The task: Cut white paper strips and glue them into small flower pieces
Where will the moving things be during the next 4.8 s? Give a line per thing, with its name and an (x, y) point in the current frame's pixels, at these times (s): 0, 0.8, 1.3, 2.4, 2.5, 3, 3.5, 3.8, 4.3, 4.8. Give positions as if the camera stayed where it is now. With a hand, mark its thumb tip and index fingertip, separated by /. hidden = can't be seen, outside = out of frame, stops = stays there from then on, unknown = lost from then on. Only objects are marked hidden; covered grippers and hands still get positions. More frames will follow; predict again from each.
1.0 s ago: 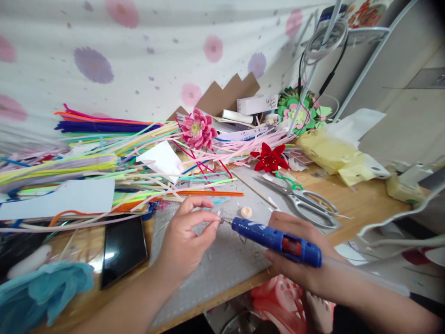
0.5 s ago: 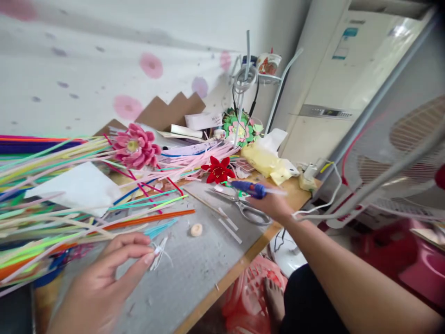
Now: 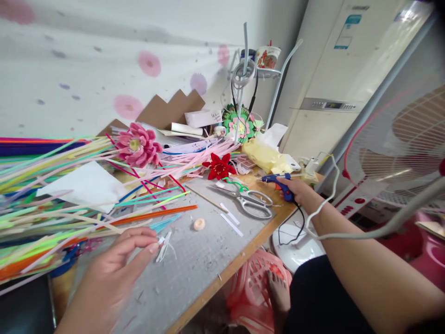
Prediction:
blue hot glue gun: (265, 187) (283, 190) stops
small white paper flower piece: (161, 241) (167, 252) (165, 252) (161, 253) (161, 254) (160, 254) (164, 260) (163, 261) (164, 258) (160, 247)
left hand: (157, 244)/(156, 247) (162, 252)/(166, 259) (161, 252)/(164, 261) (156, 254)/(161, 260) (156, 255)/(161, 261) (155, 256)/(158, 262) (157, 260)/(164, 265) (156, 262)/(164, 266) (161, 258)/(164, 267) (158, 246)/(162, 253)

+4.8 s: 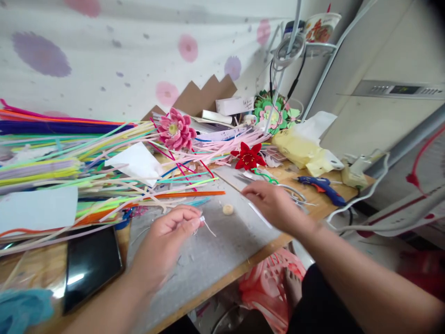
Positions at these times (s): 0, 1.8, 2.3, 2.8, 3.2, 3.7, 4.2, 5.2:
large silver scissors: (291, 194) hidden (231, 258) (231, 258) (235, 267) (263, 241) (285, 195) (281, 199)
small white paper flower piece: (202, 219) (184, 209) (181, 209) (179, 209) (172, 209) (137, 224) (134, 214) (210, 221)
left hand: (200, 218)/(203, 225) (186, 208)/(184, 216) (182, 207)/(179, 215) (183, 208)/(179, 216) (170, 205)/(167, 213) (148, 232)/(145, 241) (139, 219)/(136, 226) (213, 219)/(213, 227)

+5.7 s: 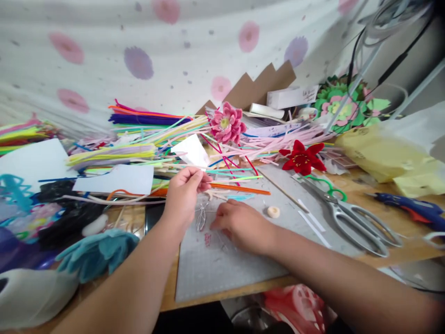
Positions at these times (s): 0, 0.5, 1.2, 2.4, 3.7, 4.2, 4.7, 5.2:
small white paper flower piece: (203, 172) (192, 170) (234, 196) (237, 207) (239, 201) (234, 194) (239, 205) (237, 206)
left hand: (206, 172)/(205, 177) (195, 169)/(196, 175) (231, 196)/(234, 200) (235, 206)/(237, 213) (237, 201)/(237, 211) (234, 195)/(233, 202) (242, 204)/(239, 210) (237, 206)/(235, 212)
right hand: (224, 229)/(215, 235) (202, 217)/(199, 222) (241, 200)/(240, 206) (237, 209)/(241, 216) (242, 206)/(246, 198) (301, 280)/(289, 284) (247, 222)/(243, 226) (243, 224)/(240, 223)

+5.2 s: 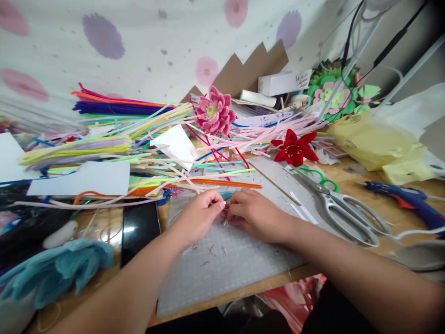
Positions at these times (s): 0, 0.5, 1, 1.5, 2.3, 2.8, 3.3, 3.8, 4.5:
blue hot glue gun: (407, 198) (407, 198) (407, 198) (407, 198) (407, 198) (407, 198) (412, 197) (320, 207) (297, 222)
small white paper flower piece: (225, 204) (230, 206) (241, 208) (240, 215) (239, 218) (236, 208) (236, 205) (228, 205) (227, 205)
thin white paper strip: hidden (244, 211) (245, 224) (239, 228) (240, 223) (238, 216) (238, 213) (228, 215) (225, 215)
left hand: (225, 204)/(224, 211) (230, 206)/(228, 214) (239, 208)/(240, 210) (242, 214)/(241, 221) (242, 215)/(241, 220) (238, 210)/(233, 212) (237, 205)/(233, 209) (227, 204)/(227, 210) (223, 203)/(224, 213)
right hand: (233, 223)/(230, 221) (246, 209)/(248, 210) (240, 212)/(251, 209) (242, 211)/(245, 215) (242, 213)/(245, 219) (370, 176)/(361, 166) (421, 188)/(417, 190) (326, 247)/(316, 230) (296, 246)/(278, 226)

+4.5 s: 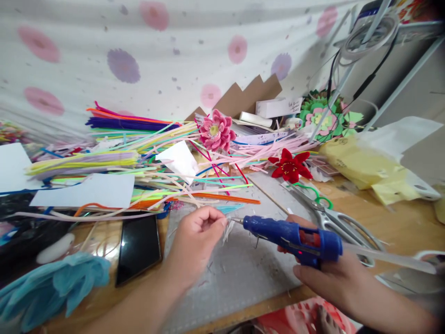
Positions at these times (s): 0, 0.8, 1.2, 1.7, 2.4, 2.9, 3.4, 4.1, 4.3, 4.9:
blue hot glue gun: (296, 238) (298, 242) (300, 244) (300, 245) (300, 247) (316, 227) (353, 215) (389, 203) (384, 204) (387, 212)
thin white paper strip: (227, 230) (229, 232) (230, 233) (229, 233) (229, 234) (231, 226) (229, 228) (234, 228) (237, 227) (244, 216)
left hand: (225, 218)/(226, 228) (229, 222)/(231, 229) (228, 222)/(231, 230) (229, 223)/(231, 231) (228, 223)/(230, 230) (227, 219)/(226, 224) (231, 216)/(225, 215) (237, 216)/(230, 216) (240, 218)/(232, 218) (233, 221)/(233, 225)
right hand: (295, 264)/(277, 242) (300, 266)/(278, 250) (303, 269)/(279, 250) (304, 266)/(281, 257) (307, 266)/(289, 264) (317, 243)/(304, 233) unknown

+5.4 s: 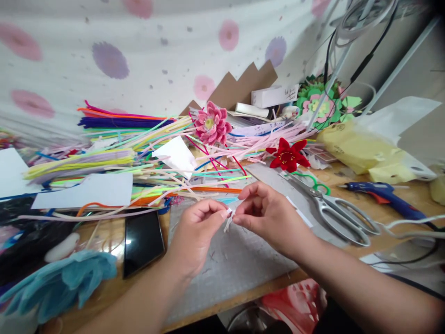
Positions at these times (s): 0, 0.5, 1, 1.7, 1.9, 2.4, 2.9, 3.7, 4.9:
small white paper flower piece: (230, 213) (232, 214) (233, 214) (236, 225) (239, 227) (238, 224) (233, 220) (233, 217) (236, 216)
thin white paper strip: (229, 220) (230, 221) (236, 212) (238, 237) (240, 237) (239, 236) (234, 225) hidden hidden
left hand: (229, 211)/(229, 216) (231, 214)/(231, 220) (231, 214)/(231, 220) (235, 225)/(233, 232) (237, 227)/(234, 234) (237, 224)/(233, 231) (232, 219)/(229, 228) (234, 218)/(234, 223) (234, 219)/(237, 225)
right hand: (232, 220)/(240, 200) (233, 226)/(240, 207) (234, 219)/(235, 210) (236, 220)/(239, 225) (238, 213)/(240, 226) (241, 225)/(240, 225) (240, 224)/(231, 224) (244, 225)/(228, 222) (241, 217)/(238, 222)

